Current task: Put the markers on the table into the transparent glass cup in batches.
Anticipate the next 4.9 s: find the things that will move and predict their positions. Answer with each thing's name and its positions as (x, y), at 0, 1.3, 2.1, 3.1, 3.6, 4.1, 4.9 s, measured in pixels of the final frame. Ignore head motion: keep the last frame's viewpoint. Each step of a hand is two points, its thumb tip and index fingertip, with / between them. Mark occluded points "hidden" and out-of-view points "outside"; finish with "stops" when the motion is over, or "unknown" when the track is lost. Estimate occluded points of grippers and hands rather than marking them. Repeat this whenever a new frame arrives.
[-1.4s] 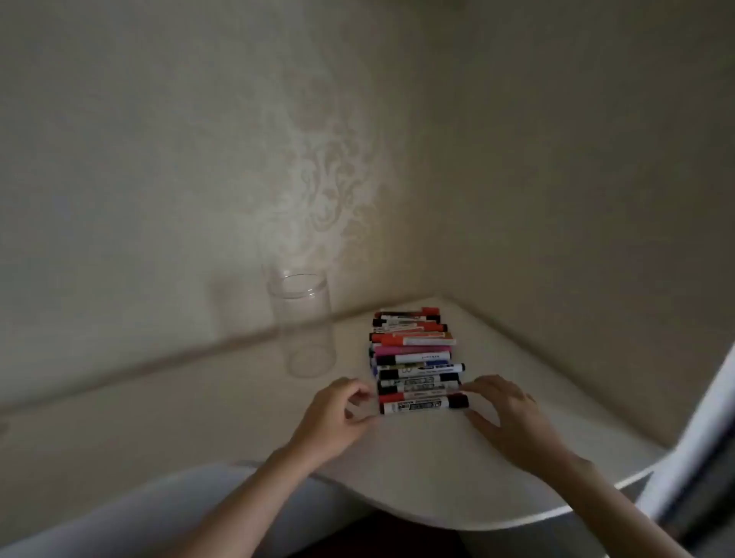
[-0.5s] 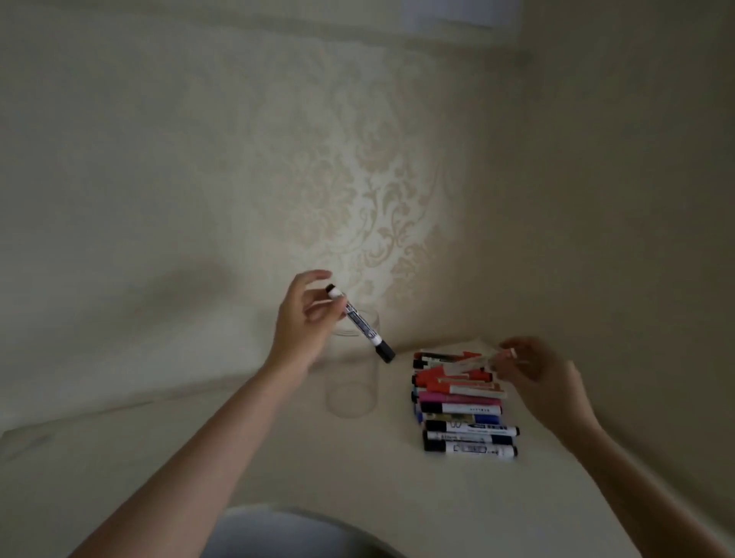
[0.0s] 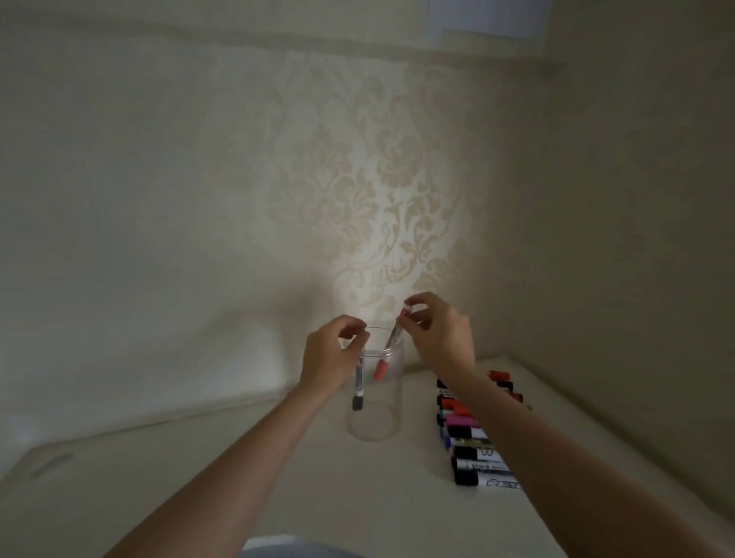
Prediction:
white marker with black cap: (359, 375) (369, 391) (369, 391) (369, 391) hidden hidden hidden
slim marker with red cap: (392, 343) (379, 398) (379, 398) (379, 398) (379, 398) hidden hidden
pair of black-capped white markers: (491, 474) (473, 482) (452, 452) (375, 379) (368, 388) hidden hidden
pair of black and red markers: (482, 456) (495, 461) (506, 452) (429, 303) (387, 355) (381, 363) (381, 363)
white marker with blue cap: (486, 453) (486, 453) (486, 453) (486, 453) (486, 453) (486, 453) (448, 373)
thick white marker with black cap: (471, 433) (471, 433) (471, 433) (471, 433) (471, 433) (471, 433) (496, 395)
left hand: (363, 336)/(363, 329) (448, 493)/(451, 471) (422, 430)/(424, 419) (372, 340)/(372, 325) (352, 336)/(353, 332) (451, 415)/(452, 405) (420, 355)/(421, 341)
right hand: (400, 315)/(406, 304) (533, 465)/(527, 453) (536, 460)/(532, 449) (450, 288)/(448, 284) (381, 331)/(397, 323) (512, 426)/(509, 413) (524, 381)/(516, 381)

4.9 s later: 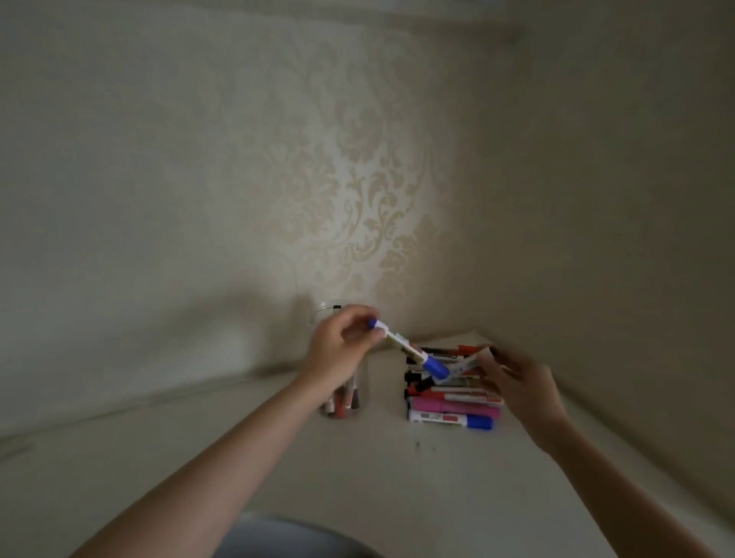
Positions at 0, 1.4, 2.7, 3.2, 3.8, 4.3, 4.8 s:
white marker with blue cap: (408, 349) (331, 370) stops
thick white marker with black cap: (456, 368) (352, 374) stops
pair of pink and blue markers: (454, 413) (453, 415) (330, 282) (330, 321) (362, 361) stops
white marker with red cap: (462, 397) (462, 397) (472, 418) (434, 317) (340, 295) (337, 378) (337, 378)
left hand: (380, 333)/(380, 318) (436, 420)/(436, 398) (300, 277)/(302, 262) (319, 312)/(329, 303) (315, 310)/(313, 312) (339, 320)/(342, 315) (426, 430)/(429, 408)
right hand: (482, 354)/(474, 354) (498, 421)/(487, 407) (501, 433)/(499, 420) (471, 291)/(474, 281) (348, 261)/(350, 254) (397, 302)/(393, 305) (487, 412)/(477, 405)

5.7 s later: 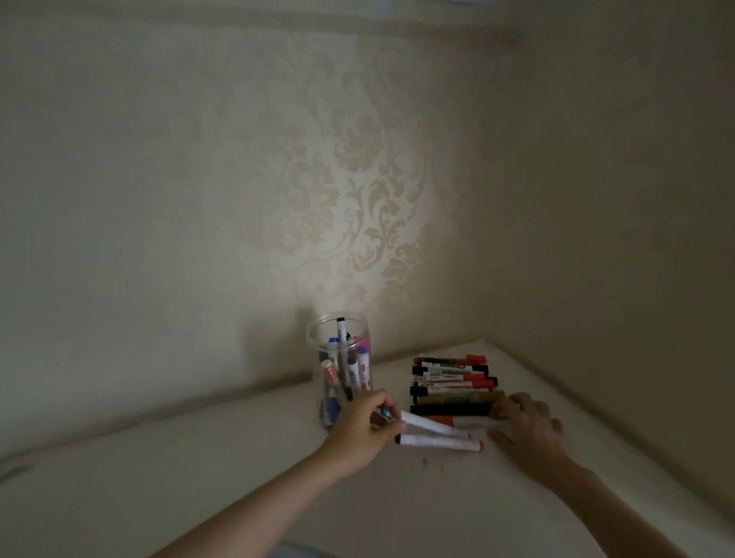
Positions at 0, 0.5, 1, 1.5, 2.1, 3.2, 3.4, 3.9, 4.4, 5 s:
white marker with teal end: (423, 423) (426, 435) (413, 431) (336, 302) (321, 358) hidden hidden hidden hidden hidden
white marker with red cap: (469, 422) (486, 418) (457, 490) (449, 407) (364, 319) hidden hidden hidden hidden hidden
white marker with black and red ends: (440, 442) (440, 442) (459, 522) (450, 421) (365, 325) (338, 348) (338, 348) (338, 348) (338, 348) hidden
all-black marker: (452, 410) (452, 410) (452, 410) (452, 410) (452, 410) (452, 410) (454, 419) (384, 309) (321, 359) (323, 388)
gold marker: (459, 398) (459, 398) (459, 398) (459, 398) (459, 398) (459, 398) (468, 409) (461, 366) (348, 310) (340, 365)
left hand: (403, 420)/(398, 417) (394, 425)/(395, 412) (385, 425)/(385, 417) (302, 275)/(309, 257) (314, 316)/(316, 310) (433, 410)/(439, 387) (429, 423)/(430, 405) (358, 280)/(350, 271) (319, 319)/(319, 318) (329, 311)/(332, 313)
right hand: (491, 426)/(491, 408) (515, 435)/(510, 425) (487, 510)/(483, 495) (476, 426)/(472, 412) (359, 305)/(361, 297) (494, 415)/(487, 404) (502, 413)/(493, 407) (485, 338)/(487, 329) (357, 282)/(357, 272) (374, 305)/(367, 306)

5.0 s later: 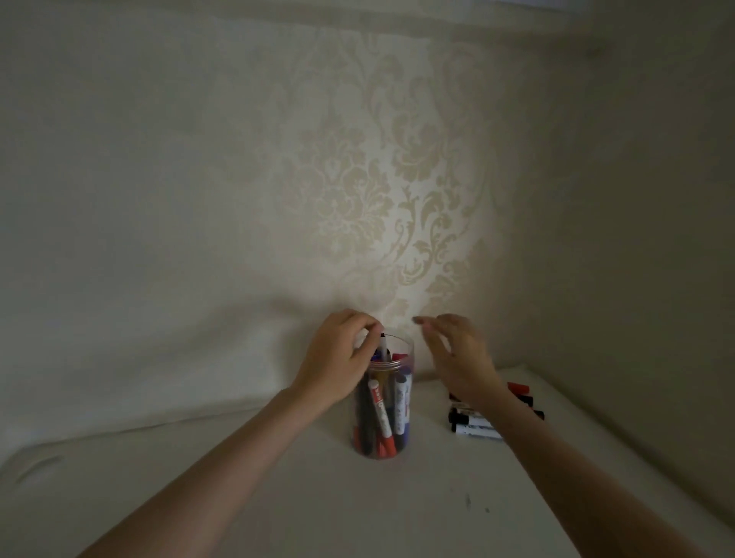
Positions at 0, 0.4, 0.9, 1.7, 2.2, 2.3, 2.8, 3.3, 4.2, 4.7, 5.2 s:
pair of black-capped white markers: (481, 427) (481, 427) (492, 442) (474, 435) (365, 304) (364, 323) (387, 364) (387, 407) stops
slim black and white pen: hidden hidden hidden (511, 436) (497, 350) (490, 346) (483, 337) (443, 325) (397, 349) hidden hidden
left hand: (377, 327)/(378, 330) (472, 433)/(479, 400) (471, 445)/(470, 428) (451, 420)/(455, 408) (340, 290)/(348, 280) (341, 306)/(347, 295) (391, 348)/(396, 332) (392, 335)/(393, 338) (357, 347)/(365, 348) (425, 370)/(436, 368) (458, 421)/(470, 402)
right hand: (425, 325)/(414, 324) (525, 435)/(518, 424) (521, 455)/(525, 438) (531, 444)/(523, 440) (531, 340)/(517, 353) (522, 337)/(509, 347) (511, 323)/(502, 332) (468, 293)/(469, 298) (385, 317)/(395, 319) (494, 371)/(487, 369) (532, 453)/(521, 433)

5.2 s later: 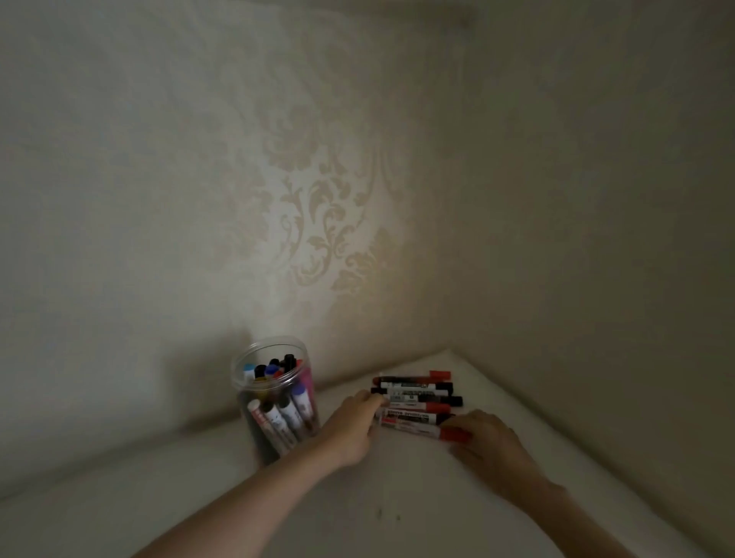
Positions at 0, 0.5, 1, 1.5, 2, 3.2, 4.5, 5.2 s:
white marker with red cap: (426, 430) (442, 423) (268, 313) (261, 350) (264, 384) hidden hidden hidden
white marker with black cap: (413, 416) (398, 412) (221, 333) (253, 374) hidden hidden hidden hidden
slim marker with red cap: (415, 406) (415, 406) (415, 406) (415, 406) (415, 406) (415, 406) (234, 326) (232, 338)
slim black and white pen: (425, 399) (425, 399) (425, 399) (425, 399) (425, 399) (425, 399) (323, 297) (281, 332)
left hand: (376, 423)/(389, 400) (383, 401)/(386, 390) (214, 298)/(205, 292) (261, 346)/(263, 345) (254, 358)/(254, 361) (344, 335)/(339, 357) (211, 284)/(205, 278) (215, 305)/(212, 299)
right hand: (449, 445)/(439, 425) (483, 411)/(475, 403) (313, 274)/(315, 262) (281, 316)/(283, 305) (265, 342)/(281, 339) (436, 403)/(433, 377) (336, 261)/(340, 253) (271, 310)/(270, 304)

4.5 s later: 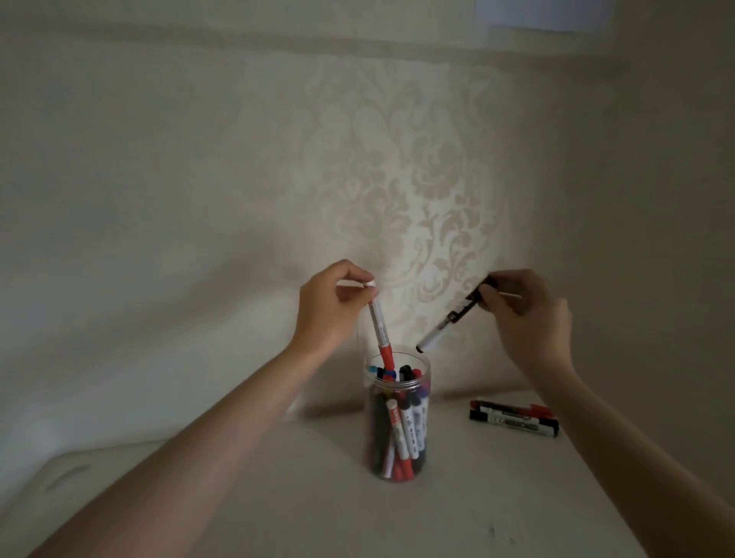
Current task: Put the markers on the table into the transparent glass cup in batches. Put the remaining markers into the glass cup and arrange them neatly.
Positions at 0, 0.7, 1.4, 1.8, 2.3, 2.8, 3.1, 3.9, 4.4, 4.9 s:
slim marker with red cap: (381, 329) (374, 340) (383, 327) (393, 367) (400, 375) (402, 381) hidden hidden hidden hidden
slim black and white pen: (455, 315) (405, 341) (404, 369) (403, 375) (407, 375) hidden hidden (578, 406) (534, 495) hidden
transparent glass cup: (397, 416) (397, 416) (397, 416) (397, 416) (397, 416) (411, 422) (447, 440) (448, 437) (454, 435) (452, 442)
left hand: (373, 291)/(370, 286) (366, 310)/(365, 303) (378, 292)/(373, 290) (405, 339)/(402, 347) (388, 328)/(405, 350) (400, 391)/(401, 368) (444, 506)/(440, 387) (451, 487)/(441, 395) (457, 493)/(447, 393) (461, 498)/(452, 397)
right hand: (486, 285)/(490, 278) (412, 320)/(411, 315) (397, 340)/(406, 347) (402, 356)/(400, 354) (396, 351)/(396, 346) (384, 462)/(418, 391) (419, 491)/(456, 409) (640, 400)/(640, 400) (563, 530)/(564, 518) (459, 414)/(456, 403)

